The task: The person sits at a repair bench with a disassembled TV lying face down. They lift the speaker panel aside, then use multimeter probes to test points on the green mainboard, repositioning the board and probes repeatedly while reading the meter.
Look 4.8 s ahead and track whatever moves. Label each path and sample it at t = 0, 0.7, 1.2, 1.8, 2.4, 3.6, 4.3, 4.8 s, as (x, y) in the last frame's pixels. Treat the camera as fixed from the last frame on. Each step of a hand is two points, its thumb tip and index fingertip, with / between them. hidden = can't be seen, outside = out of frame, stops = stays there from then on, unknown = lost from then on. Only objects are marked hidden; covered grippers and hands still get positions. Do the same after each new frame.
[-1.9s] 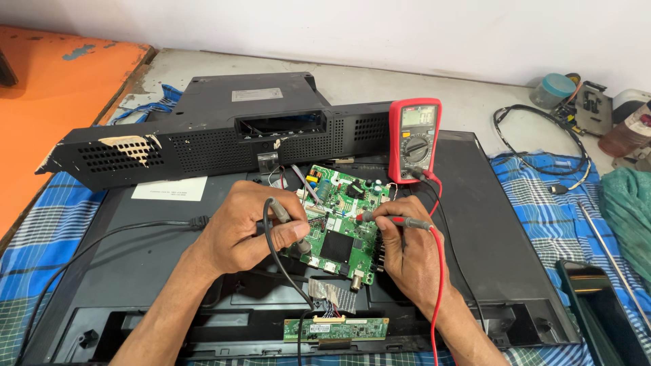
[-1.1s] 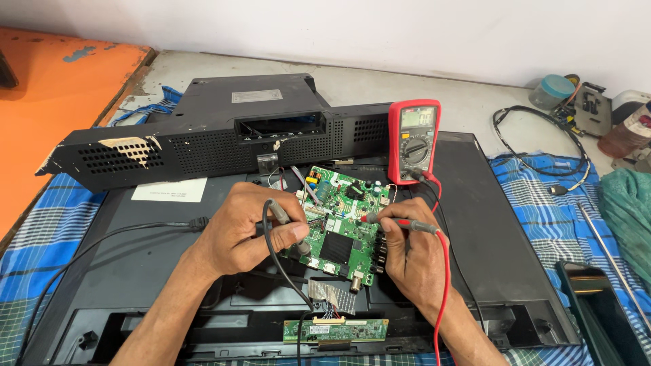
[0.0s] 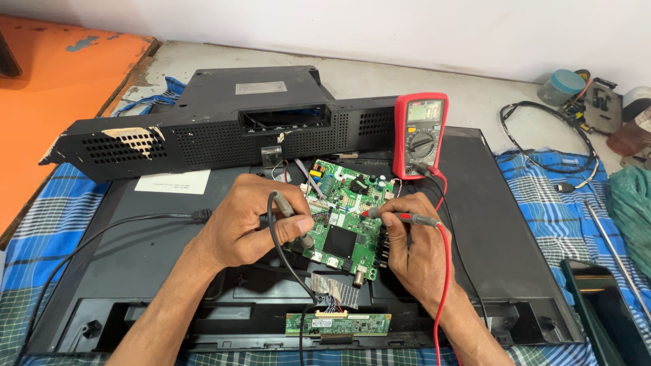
red multimeter probe: (401, 217) (402, 217) (438, 223) (491, 247) outside outside outside (517, 218)
black multimeter probe: (292, 219) (293, 219) (298, 224) (322, 225) outside outside outside (309, 180)
left hand: (307, 223)/(296, 232) (307, 225)/(296, 232) (315, 230)/(302, 233) (337, 240)/(330, 234) outside outside outside (327, 184)/(332, 189)
right hand: (383, 211)/(385, 209) (384, 211)/(385, 210) (417, 212)/(421, 206) (503, 280)/(494, 270) outside outside outside (517, 207)/(497, 195)

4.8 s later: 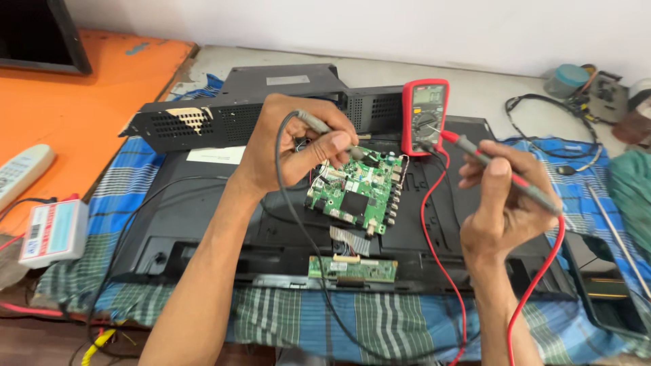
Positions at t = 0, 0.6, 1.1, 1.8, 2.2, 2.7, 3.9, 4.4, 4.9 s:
red multimeter probe: (498, 170) (430, 192) (426, 194) (414, 198) (415, 197) (416, 196) (419, 193) (414, 192) (422, 187)
black multimeter probe: (331, 135) (337, 181) (334, 176) (333, 178) (323, 168) (303, 162) (318, 176) (319, 176) (339, 162)
left hand: (344, 136)/(348, 144) (346, 188)/(342, 190) (343, 182)/(341, 185) (341, 184)/(337, 185) (334, 171)/(332, 176) (311, 163)/(313, 170) (330, 180)/(325, 187) (329, 180)/(326, 186) (351, 166)/(349, 166)
right hand: (497, 159)/(483, 153) (421, 182)/(412, 183) (416, 186)/(407, 186) (406, 191)/(397, 194) (406, 190)/(398, 193) (406, 187)/(399, 188) (411, 184)/(404, 184) (404, 182)/(398, 184) (411, 176)/(408, 182)

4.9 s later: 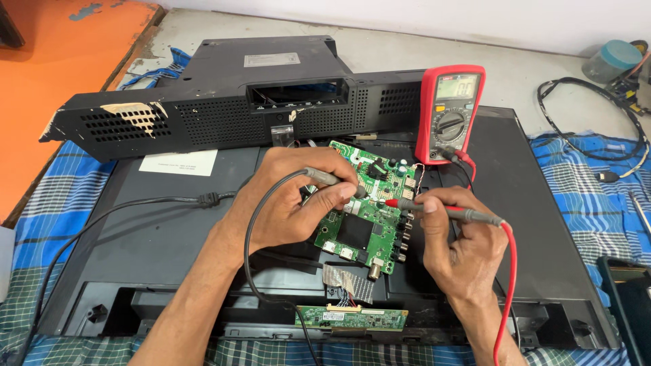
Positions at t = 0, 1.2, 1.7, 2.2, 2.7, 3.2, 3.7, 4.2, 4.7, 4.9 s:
red multimeter probe: (442, 210) (437, 206) (433, 206) (430, 207) (429, 208) (531, 160) (484, 121) stops
black multimeter probe: (337, 183) (348, 191) (348, 192) (349, 192) (348, 194) (309, 159) (277, 134) stops
left hand: (352, 190)/(350, 188) (360, 200)/(359, 192) (361, 201)/(360, 193) (361, 201)/(359, 194) (360, 201)/(359, 193) (328, 156)/(330, 152) (288, 125)/(302, 125) (285, 121)/(301, 124) stops
right hand: (429, 197)/(424, 201) (418, 197)/(419, 200) (416, 197)/(416, 200) (414, 199)/(415, 200) (414, 200)/(415, 201) (514, 151)/(524, 137) (447, 136)/(461, 114) (448, 131)/(462, 122) stops

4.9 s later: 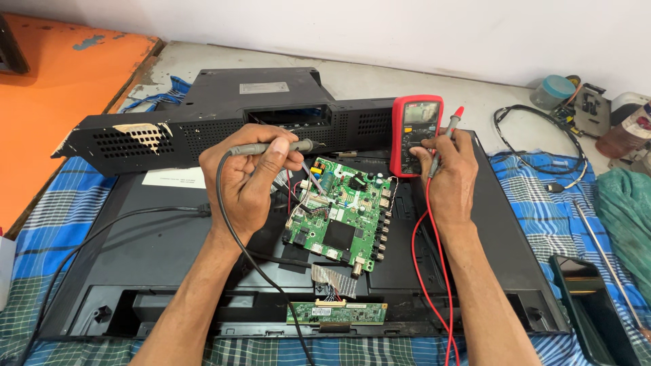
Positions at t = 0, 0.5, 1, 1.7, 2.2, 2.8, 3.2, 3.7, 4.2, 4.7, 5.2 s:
red multimeter probe: (444, 142) (462, 148) (427, 156) (418, 189) (410, 173) (372, 192) (284, 150) (289, 139) (296, 146) stops
black multimeter probe: (273, 147) (279, 147) (287, 119) (283, 152) (311, 159) (344, 208) (425, 167) (391, 170) (387, 174) (383, 176) (378, 177)
left hand: (278, 139)/(292, 141) (289, 142)/(296, 142) (301, 111)/(294, 113) (298, 150)/(299, 151) (325, 166)/(323, 155) (345, 202)/(361, 183) (301, 139)/(278, 128) (310, 141)/(303, 144) (310, 152)/(300, 135) (310, 152)/(299, 144) (314, 149)/(303, 143)
right hand: (414, 149)/(427, 144) (444, 137)/(455, 122) (421, 144)/(424, 141) (405, 177)/(415, 174) (396, 166)/(402, 159) (358, 194)/(362, 167) (407, 161)/(409, 145) (390, 165)/(394, 163) (385, 170)/(390, 170) (381, 171)/(384, 172) (374, 173)/(377, 174)

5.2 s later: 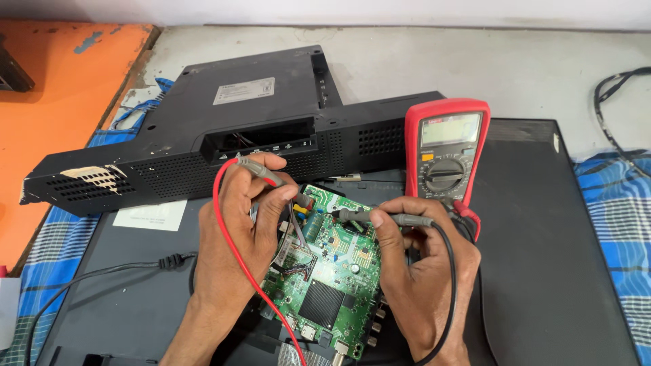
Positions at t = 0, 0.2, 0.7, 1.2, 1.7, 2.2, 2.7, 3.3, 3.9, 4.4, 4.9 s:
red multimeter probe: (273, 180) (274, 179) (276, 181) (276, 181) (277, 178) (281, 178) (281, 176) (282, 176) (282, 176) (283, 177) (247, 180)
black multimeter probe: (382, 218) (380, 217) (375, 218) (374, 217) (376, 215) (379, 214) (377, 211) (377, 212) (377, 212) (376, 212) (425, 221)
left hand: (290, 185)/(279, 174) (289, 183)/(278, 175) (289, 185)/(279, 175) (290, 184)/(281, 180) (291, 183)/(278, 170) (294, 184)/(282, 164) (297, 181)/(284, 162) (297, 179)/(283, 166) (296, 181)/(285, 165) (296, 182)/(284, 162) (267, 182)/(256, 166)
right hand: (377, 213)/(384, 210) (373, 214)/(382, 210) (368, 215)/(376, 209) (367, 214)/(373, 209) (369, 212)/(376, 208) (369, 211)/(377, 205) (369, 209)/(378, 203) (370, 208)/(376, 202) (368, 209)/(377, 203) (370, 209)/(378, 202) (434, 212)/(440, 207)

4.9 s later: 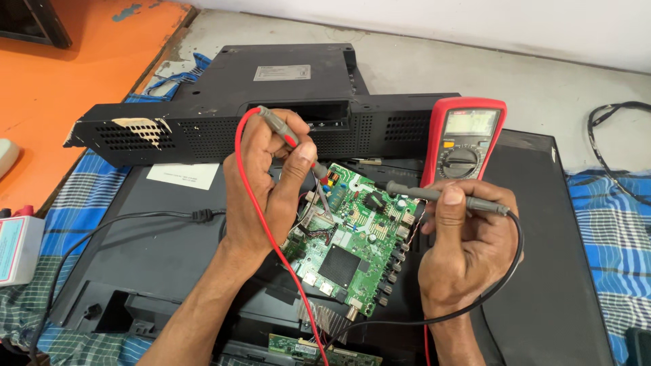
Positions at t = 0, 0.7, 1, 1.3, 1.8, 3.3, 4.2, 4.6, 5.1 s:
red multimeter probe: (293, 142) (283, 157) (270, 160) (268, 160) (270, 164) (329, 206) (317, 231) stops
black multimeter probe: (442, 197) (448, 203) (453, 205) (459, 205) (479, 207) (480, 215) (495, 221) (459, 223) (433, 227)
left hand: (311, 145)/(302, 131) (297, 156)/(290, 152) (283, 159)/(279, 153) (280, 159)/(277, 153) (284, 163)/(282, 156) (343, 216)/(331, 212) (322, 245)/(317, 233) stops
right hand: (452, 187)/(456, 187) (465, 190)/(459, 197) (467, 188)/(465, 198) (477, 186)/(475, 197) (499, 191)/(497, 202) (499, 193)/(493, 205) (517, 196)/(514, 207) (462, 200)/(465, 212) (422, 209)/(434, 217)

